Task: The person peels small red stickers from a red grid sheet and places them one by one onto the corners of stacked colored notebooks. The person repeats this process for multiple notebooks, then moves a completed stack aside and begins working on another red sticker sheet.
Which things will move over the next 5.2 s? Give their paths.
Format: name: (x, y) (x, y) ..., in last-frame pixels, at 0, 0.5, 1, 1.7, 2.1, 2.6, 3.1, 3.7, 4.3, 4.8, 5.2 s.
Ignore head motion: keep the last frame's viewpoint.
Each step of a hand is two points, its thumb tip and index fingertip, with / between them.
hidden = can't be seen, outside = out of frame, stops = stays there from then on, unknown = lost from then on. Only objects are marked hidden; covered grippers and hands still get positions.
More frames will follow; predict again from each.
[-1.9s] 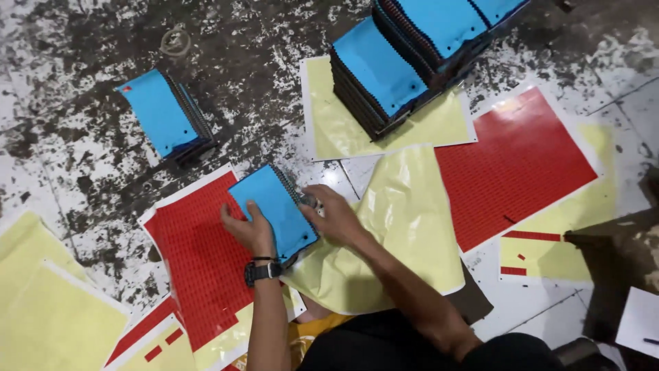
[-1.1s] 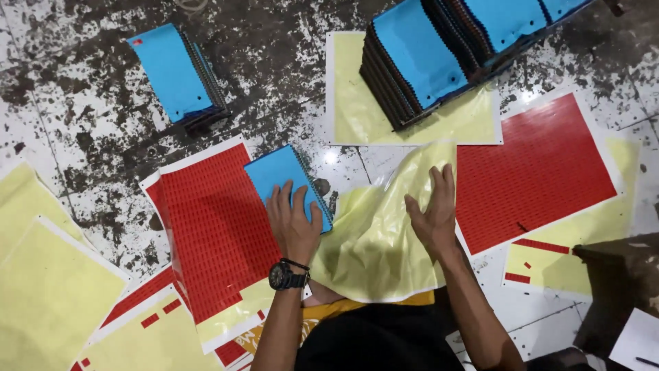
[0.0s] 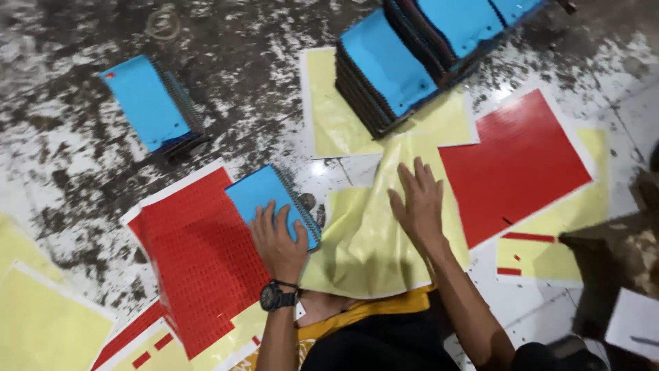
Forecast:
crumpled yellow backing sheet: (379, 225) (356, 230) stops
red grid sticker sheet: (513, 167) (513, 167) (516, 169) (522, 169) (537, 171) (562, 172) (561, 161) (425, 201) (424, 187) (409, 193) (417, 180)
left hand: (296, 221)/(288, 207) (410, 198)/(413, 192) (454, 193)/(462, 174) (456, 189)/(458, 174) (462, 178)/(452, 157) (476, 150)/(472, 146) (516, 128)/(469, 134) (368, 229)/(364, 208) (373, 257)/(364, 248) (386, 254)/(375, 249) (397, 253)/(390, 252)
right hand: (391, 194)/(400, 168) (493, 204)/(511, 195) (481, 235)/(495, 241) (524, 237)/(519, 242) (550, 244)/(545, 245) (598, 239)/(584, 236) (566, 212)/(566, 217) (488, 242)/(477, 231) (505, 221)/(518, 231) (401, 266)/(411, 257) (404, 269)/(423, 245)

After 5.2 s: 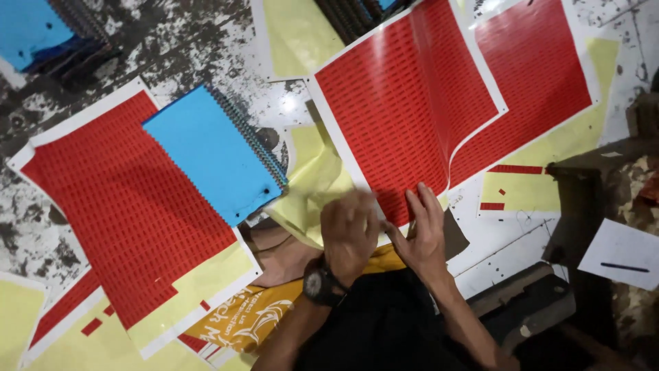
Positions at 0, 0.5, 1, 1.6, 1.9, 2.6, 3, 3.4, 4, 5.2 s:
red grid sticker sheet: (404, 108) (407, 109) (406, 113) (410, 112) (413, 112) (416, 109) (414, 107) (414, 106) (415, 105) (420, 108)
small red sticker: hidden hidden hidden hidden (401, 218) (389, 203) (391, 196) (382, 192) (383, 185) (379, 177)
left hand: (377, 204)/(369, 203) (389, 216)/(394, 196) (385, 221)/(395, 209) (402, 232)/(399, 225) (399, 223)/(396, 218) (396, 224)/(388, 205) (398, 229)/(389, 197) (386, 212)/(378, 192) (402, 221)/(388, 191) (387, 200)/(385, 186)
right hand: (384, 219)/(407, 191) (395, 228)/(412, 215) (392, 225)/(407, 220) (400, 244)/(405, 230) (401, 224)/(411, 218) (402, 217)/(412, 214) (399, 230)/(406, 223) (395, 212)/(410, 205) (400, 228)/(405, 216) (401, 204)/(408, 203)

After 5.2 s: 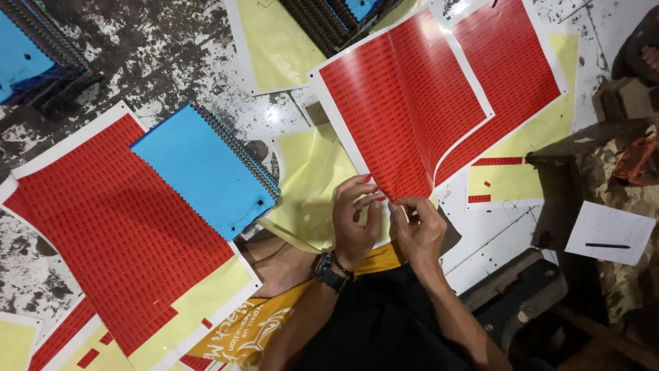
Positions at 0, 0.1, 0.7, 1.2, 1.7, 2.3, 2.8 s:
small red sticker: (368, 178) (368, 179) (360, 170) (362, 171) (363, 164) (363, 162) (359, 160)
left hand: (377, 199)/(373, 186) (376, 199)/(374, 186) (355, 195)/(353, 175) (351, 202)/(354, 176) (354, 196)/(357, 167) (362, 197)/(358, 167) (352, 186)/(353, 162)
right hand: (391, 202)/(397, 201) (391, 203)/(398, 202) (362, 243)/(369, 235) (386, 201)/(399, 194) (378, 232)/(388, 225) (390, 196)/(396, 196) (359, 248)/(371, 241)

